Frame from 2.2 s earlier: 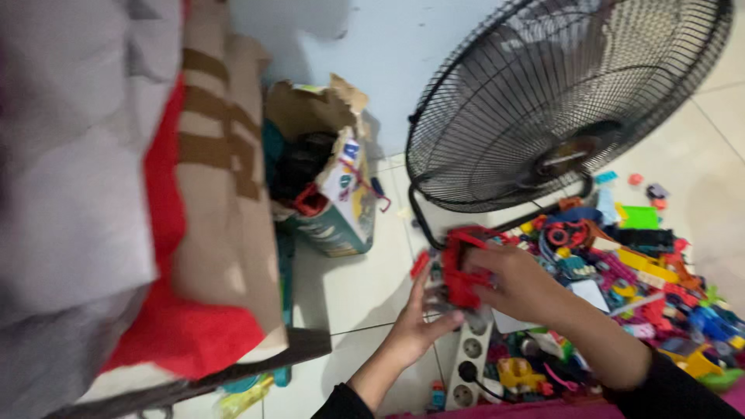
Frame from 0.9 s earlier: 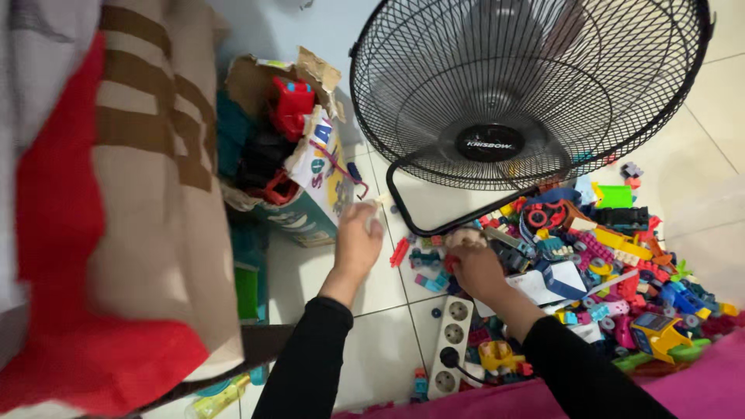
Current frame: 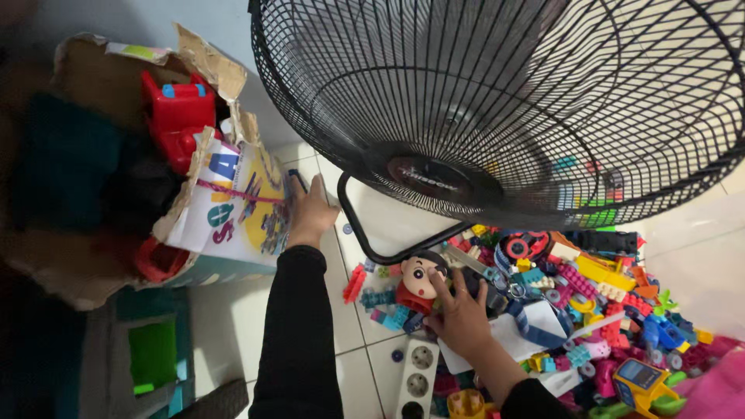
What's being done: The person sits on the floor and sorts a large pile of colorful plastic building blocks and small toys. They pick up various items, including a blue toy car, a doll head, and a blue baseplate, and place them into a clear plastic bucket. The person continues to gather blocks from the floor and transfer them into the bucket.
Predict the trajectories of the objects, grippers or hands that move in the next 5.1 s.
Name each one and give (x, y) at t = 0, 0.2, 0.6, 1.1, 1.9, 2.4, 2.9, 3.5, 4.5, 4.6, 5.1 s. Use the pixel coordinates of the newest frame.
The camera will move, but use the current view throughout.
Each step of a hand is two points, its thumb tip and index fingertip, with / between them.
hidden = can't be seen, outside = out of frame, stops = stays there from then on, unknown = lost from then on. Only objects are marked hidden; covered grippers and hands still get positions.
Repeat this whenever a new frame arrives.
red building block: (354, 283) (354, 283) (354, 283) (354, 304) (355, 335) (374, 309) (471, 311) (474, 306) outside (739, 287) (739, 287)
dark blue flat brick: (296, 180) (294, 181) (300, 261) (311, 262) (340, 286) (354, 295) hidden hidden hidden hidden hidden
handful of teal and pink blocks: (377, 298) (377, 298) (377, 298) (377, 298) (375, 311) (389, 302) outside outside stops
left hand: (337, 208)/(312, 174) (338, 207)/(313, 180) (357, 234)/(337, 199) (359, 285)/(358, 265) (349, 308)/(350, 299) (366, 294)/(369, 296) (476, 290)/(480, 292) (474, 288)/(485, 287) (458, 293)/(465, 291) (456, 294)/(463, 293) (418, 298)/(422, 300)
right hand: (428, 321)/(430, 269) (427, 324)/(431, 272) (425, 322)/(431, 270) (428, 319)/(434, 271) (388, 311)/(372, 284) (390, 306)/(385, 296) outside (510, 320)/(522, 273) outside outside (593, 261)/(602, 247)

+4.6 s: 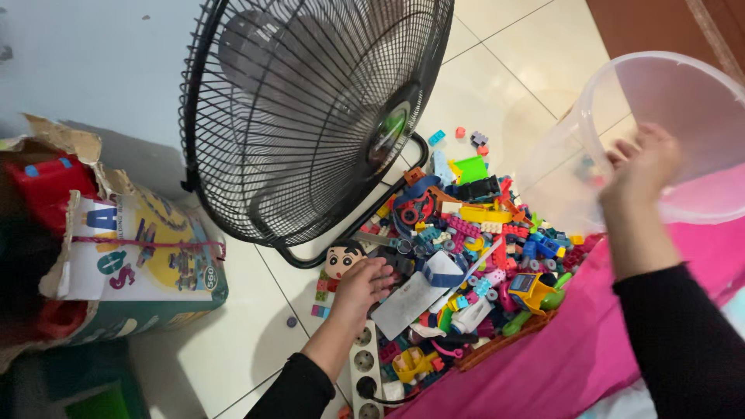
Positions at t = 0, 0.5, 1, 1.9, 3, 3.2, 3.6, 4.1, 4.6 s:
blue toy bus: (476, 190) (475, 189) (346, 268) (216, 288) (207, 286) (200, 274) (205, 272) (206, 259) (6, 216)
left hand: (375, 265)/(384, 263) (342, 279)/(349, 280) (371, 279)/(350, 252) (238, 289)/(232, 261) (237, 297)/(196, 266) (185, 289)/(202, 259) (173, 280)/(225, 259) (169, 275)/(211, 258) (31, 247)/outside
right hand: (648, 135)/(648, 127) (492, 201)/(496, 187) (388, 268)/(382, 255) (349, 292)/(343, 290) (332, 303)/(322, 287) (335, 297)/(326, 287) (338, 293)/(328, 284) stops

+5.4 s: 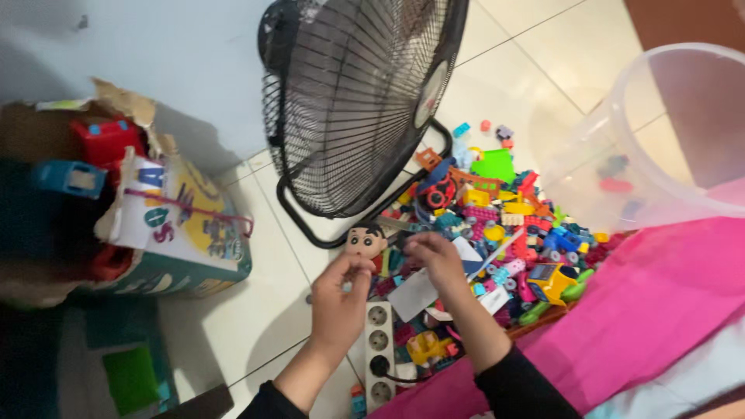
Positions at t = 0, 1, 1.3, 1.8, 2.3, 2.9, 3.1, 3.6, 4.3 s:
pale blue toy vehicle: (463, 154) (463, 154) (463, 154) (463, 154) (479, 159) (500, 166) (486, 192) (308, 245) (66, 207)
handful of yellow and magenta blocks: (475, 204) (476, 204) (656, 142) (567, 178) stops
left hand: (365, 270)/(371, 269) (391, 288)/(396, 288) (393, 288)/(398, 287) (398, 286)/(402, 287) (362, 295)/(367, 292) (380, 276)/(384, 276) (389, 277)/(393, 276) (333, 257)/(301, 229) (147, 202)/(84, 194)
right hand: (414, 246)/(409, 243) (473, 227)/(472, 199) (629, 157)/(668, 133) (605, 158)/(615, 145) (461, 176)/(455, 153) (486, 190)/(497, 178) (469, 219)/(480, 207) (338, 258)/(326, 241) (390, 260)/(380, 265)

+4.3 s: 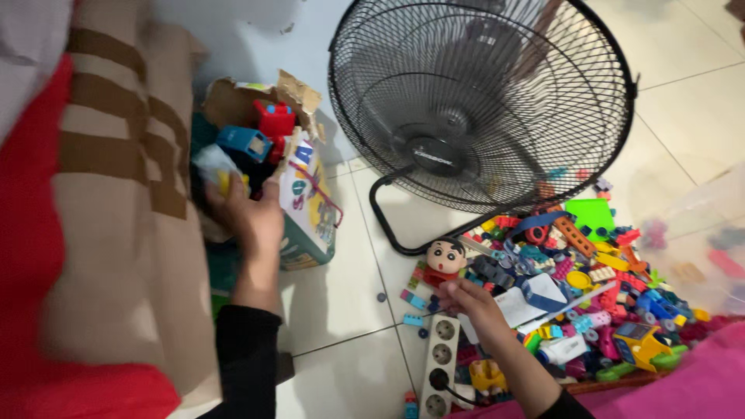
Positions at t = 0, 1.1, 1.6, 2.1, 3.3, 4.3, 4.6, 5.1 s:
pale blue toy vehicle: (218, 168) (207, 208) stops
flat white box: (524, 303) (493, 317) (662, 265) outside hidden hidden hidden hidden
dark blue strap: (540, 297) (532, 279) (659, 332) outside (538, 307) outside stops
yellow toy truck cab: (639, 345) (639, 345) (639, 345) (639, 345) (639, 345) (619, 359) (661, 330) outside
left hand: (270, 179)/(229, 161) (453, 311)/(456, 296) (477, 319)/(479, 310) (469, 318)/(471, 310) (480, 292)/(489, 292) (449, 317)/(454, 316) (448, 318)/(454, 318) (439, 319)/(446, 318)
right hand: (455, 286)/(442, 288) (519, 341)/(517, 296) (661, 297)/(646, 285) outside (445, 352)/(440, 345) (572, 352)/(592, 298) (576, 332)/(585, 313) outside

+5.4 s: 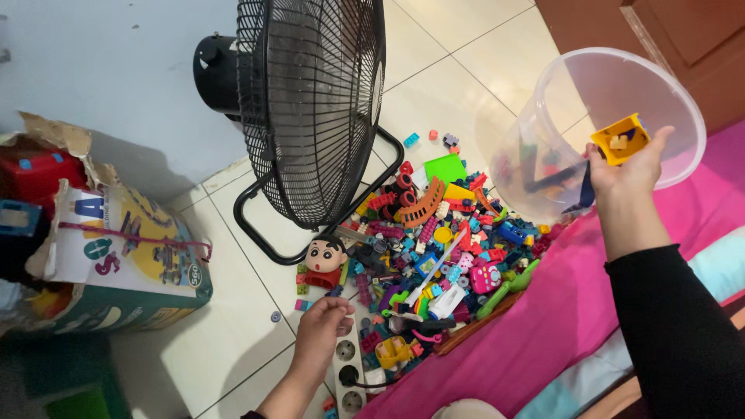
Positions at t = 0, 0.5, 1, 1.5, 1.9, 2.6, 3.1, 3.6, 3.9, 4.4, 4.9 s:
dark blue strap: (581, 189) (581, 189) (581, 189) (581, 189) (581, 189) (581, 189) (581, 189) (578, 178) (604, 155) (619, 202) (619, 202)
yellow toy truck cab: (619, 139) (553, 187) (553, 187) (553, 187) (553, 187) (553, 187) (553, 187) hidden hidden hidden hidden
white bucket handle: hidden hidden hidden hidden (669, 210) (652, 217) (600, 99) hidden hidden hidden (649, 96)
handful of red and yellow blocks: (452, 236) (452, 236) (444, 231) (510, 178) (598, 134) hidden hidden hidden hidden hidden hidden
right hand: (675, 130)/(637, 123) (468, 213)/(478, 193) (450, 253)/(439, 231) (519, 174)/(516, 171) (637, 123)/(608, 127) (623, 236)/(640, 231) (614, 147)/(611, 141) (581, 185)/(574, 169) (621, 148)/(616, 140) (589, 178)/(592, 175) (651, 143)/(646, 146)

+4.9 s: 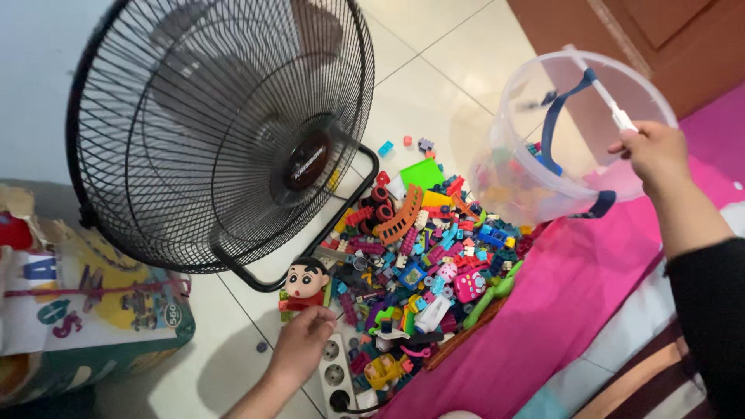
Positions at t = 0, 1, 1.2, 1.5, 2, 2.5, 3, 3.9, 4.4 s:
dark blue strap: (601, 204) (601, 204) (595, 196) (622, 151) hidden hidden hidden hidden hidden
white bucket handle: (608, 99) (664, 231) (652, 254) stops
orange curved track piece: (400, 218) (400, 218) (400, 218) (400, 218) (408, 198) (427, 208) (557, 120) (524, 168) (507, 194)
left hand: (329, 325)/(332, 323) (335, 355)/(336, 353) (326, 355)/(324, 353) (314, 366)/(286, 353) (354, 336)/(309, 328) (360, 301)/(353, 285) (360, 318)/(350, 309) (314, 317)/(313, 318) (292, 349)/(291, 347)
right hand: (622, 138)/(618, 141) (624, 245)/(634, 249) (578, 221)/(575, 208) (629, 141)/(640, 126) (386, 258)/(361, 212) (407, 244)/(397, 231) (611, 121)/(626, 110) (518, 173)/(527, 164) (311, 321)/(286, 281)

